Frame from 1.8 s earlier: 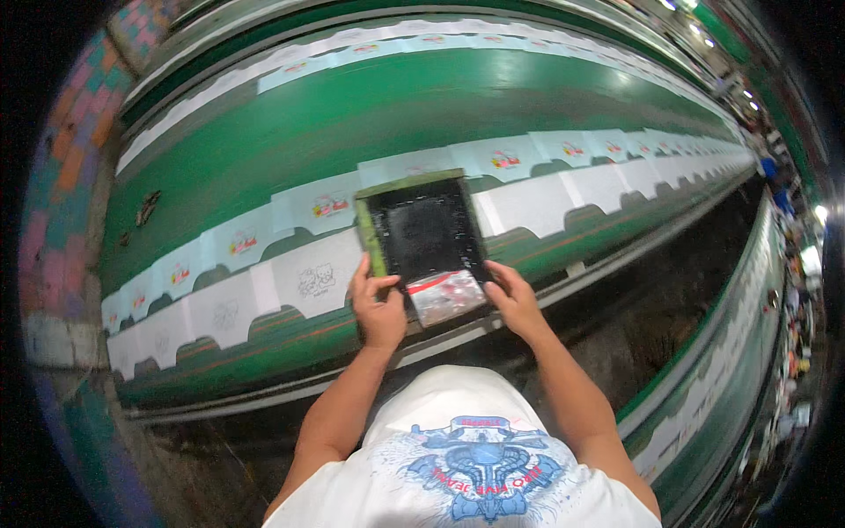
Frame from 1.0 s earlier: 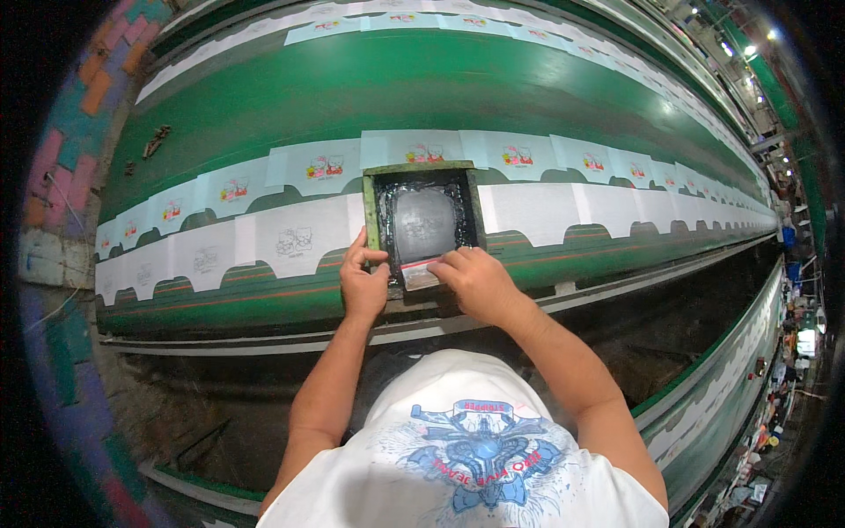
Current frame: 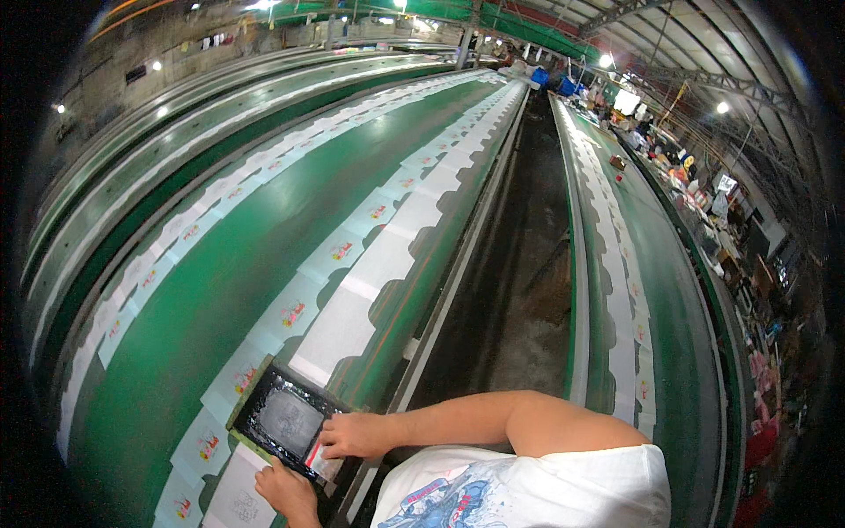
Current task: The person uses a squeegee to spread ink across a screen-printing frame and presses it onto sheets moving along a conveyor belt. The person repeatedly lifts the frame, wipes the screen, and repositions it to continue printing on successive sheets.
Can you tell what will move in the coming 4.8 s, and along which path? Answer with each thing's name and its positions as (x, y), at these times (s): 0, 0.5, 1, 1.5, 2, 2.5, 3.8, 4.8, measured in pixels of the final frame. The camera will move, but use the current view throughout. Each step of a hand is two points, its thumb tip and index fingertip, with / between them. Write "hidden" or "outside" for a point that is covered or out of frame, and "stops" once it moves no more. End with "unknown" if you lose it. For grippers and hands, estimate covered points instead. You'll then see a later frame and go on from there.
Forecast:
green wooden screen-printing frame: (291, 422) (292, 422) (302, 396) (347, 336) (349, 338) (351, 336) (389, 270) (391, 261)
metal squeegee with red stripe: (325, 453) (329, 455) (346, 428) (384, 353) (380, 350) (331, 323) (423, 278) (415, 277)
left hand: (289, 476)/(278, 466) (301, 471)/(277, 457) (307, 453)/(297, 444) (351, 384)/(345, 379) (353, 384)/(350, 380) (358, 381)/(356, 379) (394, 308)/(393, 306) (392, 302)/(378, 294)
right hand: (348, 456)/(328, 456) (357, 457)/(328, 441) (373, 401)/(358, 384) (413, 324)/(399, 309) (400, 335)/(381, 340) (354, 309)/(331, 316) (438, 267)/(426, 265) (431, 267)/(416, 269)

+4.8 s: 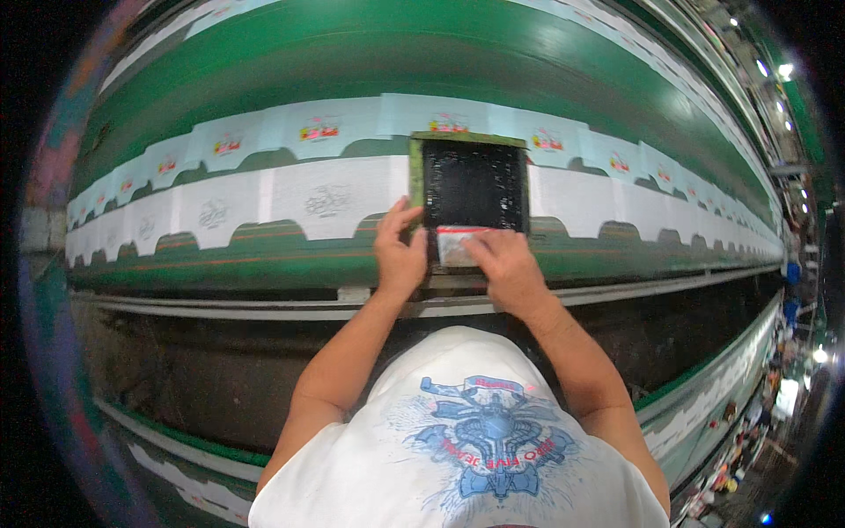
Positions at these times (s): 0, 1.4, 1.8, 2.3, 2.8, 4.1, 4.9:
green wooden screen-printing frame: (471, 201) (571, 209) (576, 213) (582, 208) (562, 205) (639, 222) (640, 224)
metal squeegee with red stripe: (466, 246) (577, 252) (574, 181) (573, 248) (568, 254) (645, 259) (642, 198)
left hand: (420, 231)/(418, 209) (531, 239)/(533, 236) (536, 242)/(537, 240) (534, 242)/(535, 242) (521, 234)/(521, 236) (614, 243)/(617, 242) (613, 241)/(615, 234)
right hand: (489, 263)/(471, 244) (603, 259)/(593, 249) (597, 188)/(585, 175) (590, 266)/(583, 250) (573, 284)/(580, 257) (653, 277)/(656, 261) (661, 208)/(652, 198)

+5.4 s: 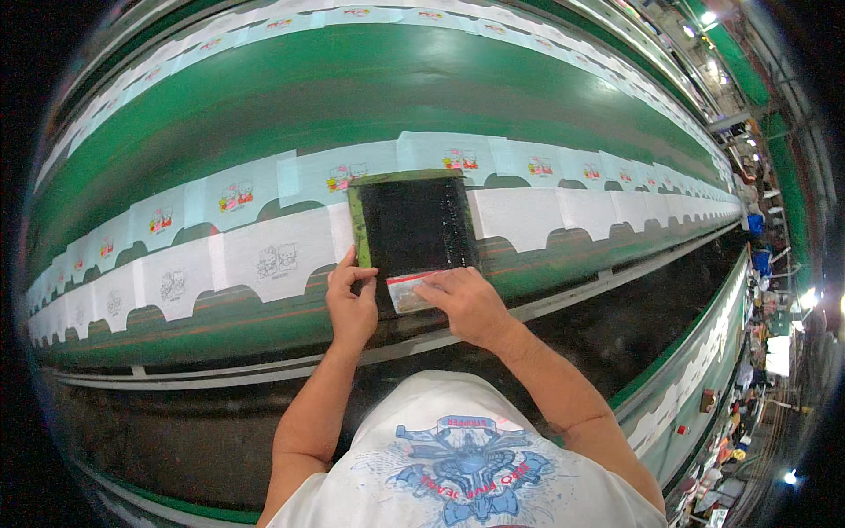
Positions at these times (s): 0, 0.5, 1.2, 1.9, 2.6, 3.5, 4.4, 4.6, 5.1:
green wooden screen-printing frame: (416, 240) (429, 236) (515, 228) (520, 225) (525, 220) (584, 218) (587, 220) (590, 216) (602, 214)
metal squeegee with red stripe: (417, 290) (436, 296) (541, 272) (519, 189) (534, 269) (610, 252) (592, 209) (602, 245) (611, 251)
left hand: (370, 279)/(372, 270) (382, 279)/(385, 264) (481, 265)/(484, 255) (484, 254)/(484, 242) (484, 264)/(488, 247) (563, 246)/(565, 240) (564, 239)/(565, 235) (567, 240)/(569, 236) (575, 245)/(580, 234)
right hand: (442, 303)/(422, 287) (486, 296)/(494, 266) (558, 292)/(562, 266) (538, 199)/(520, 188) (549, 281)/(541, 266) (620, 262)/(619, 251) (602, 218)/(593, 206) (610, 252)/(602, 241) (621, 261)/(620, 249)

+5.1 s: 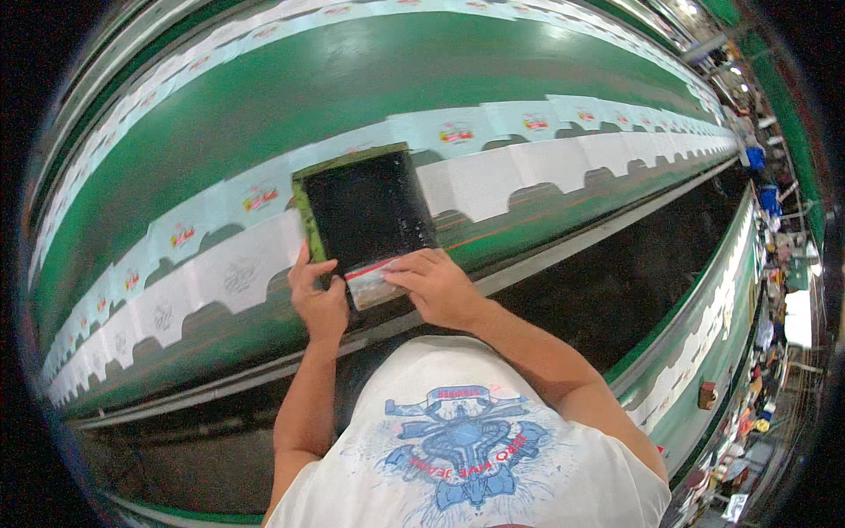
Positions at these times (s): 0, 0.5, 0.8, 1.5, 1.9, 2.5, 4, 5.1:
green wooden screen-printing frame: (367, 224) (477, 194) (473, 198) (476, 197) (477, 196) (543, 171) (532, 170) (534, 171)
metal squeegee with red stripe: (378, 282) (495, 242) (496, 241) (473, 179) (497, 238) (558, 218) (543, 171) (563, 207)
left hand: (336, 279)/(335, 264) (440, 240)/(440, 230) (441, 239)/(439, 233) (448, 243)/(450, 241) (448, 240)/(450, 237) (516, 209)/(522, 207) (507, 206)/(512, 208) (505, 205)/(505, 190)
right hand: (413, 290)/(393, 276) (522, 251)/(508, 235) (513, 248)/(499, 235) (496, 188)/(475, 177) (514, 250)/(497, 235) (586, 215)/(586, 192) (553, 180)/(547, 171) (573, 236)/(567, 214)

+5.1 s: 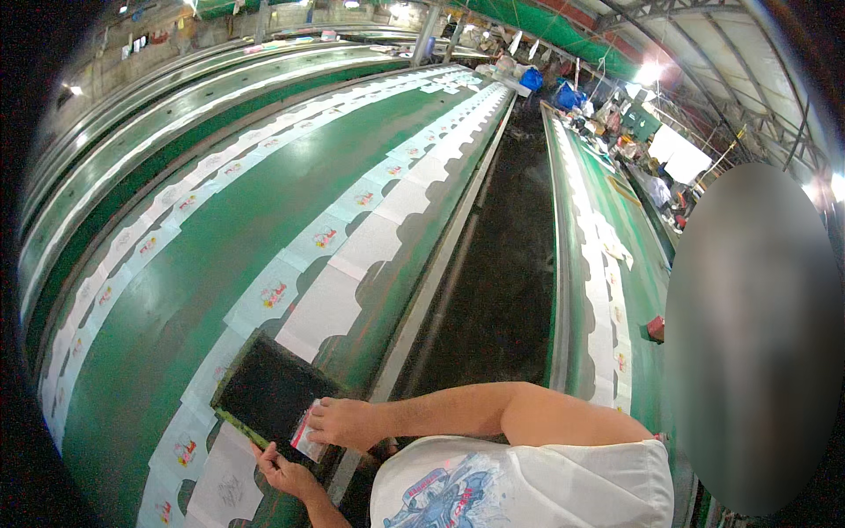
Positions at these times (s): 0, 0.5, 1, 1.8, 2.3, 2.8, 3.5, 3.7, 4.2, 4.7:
green wooden screen-printing frame: (277, 399) (278, 399) (318, 328) (320, 328) (323, 324) (326, 323) (327, 316) (341, 294) (378, 254) (373, 255)
metal squeegee with red stripe: (313, 430) (320, 429) (360, 353) (356, 344) (316, 325) (349, 347) (363, 344) (382, 319) (413, 262) (396, 261)
left hand: (279, 454)/(267, 443) (287, 450)/(277, 440) (324, 379)/(321, 372) (321, 375)/(314, 375) (321, 367)/(311, 363) (323, 369)/(314, 367) (327, 373)/(317, 365) (345, 349)/(339, 340) (379, 288)/(377, 284) (373, 290)/(367, 287)
right hand: (347, 444)/(321, 436) (346, 410)/(333, 387) (390, 332)/(377, 318) (369, 347)/(360, 342) (333, 320)/(323, 321) (362, 350)/(353, 346) (386, 346)/(373, 343) (404, 319)/(388, 317) (435, 261)/(419, 253) (408, 252)/(396, 257)

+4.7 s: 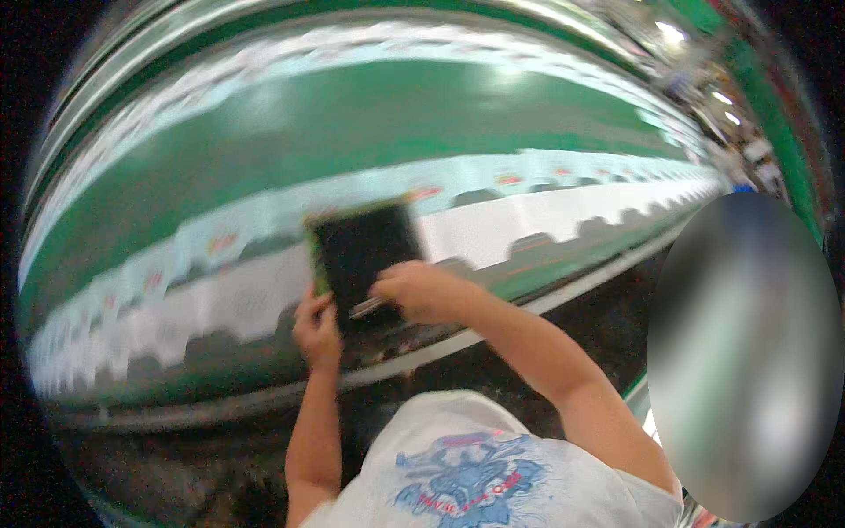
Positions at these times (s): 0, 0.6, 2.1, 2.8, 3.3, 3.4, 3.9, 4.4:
green wooden screen-printing frame: (370, 267) (363, 266) (466, 243) (460, 238) (451, 246) (446, 248) (445, 241) (450, 240)
metal squeegee with red stripe: (372, 304) (358, 304) (481, 294) (485, 279) (455, 210) (450, 220) (473, 283) (479, 283)
left hand: (329, 308)/(326, 299) (318, 306)/(312, 290) (430, 284)/(430, 275) (427, 280)/(420, 264) (418, 275)/(411, 259) (416, 279)/(410, 262) (405, 273)/(401, 258) (408, 270)/(402, 256)
right hand: (398, 304)/(378, 298) (368, 315)/(365, 303) (523, 296)/(521, 275) (494, 289)/(491, 282) (466, 226)/(454, 217) (465, 233)/(456, 224) (482, 301)/(472, 287) (486, 309)/(477, 287)

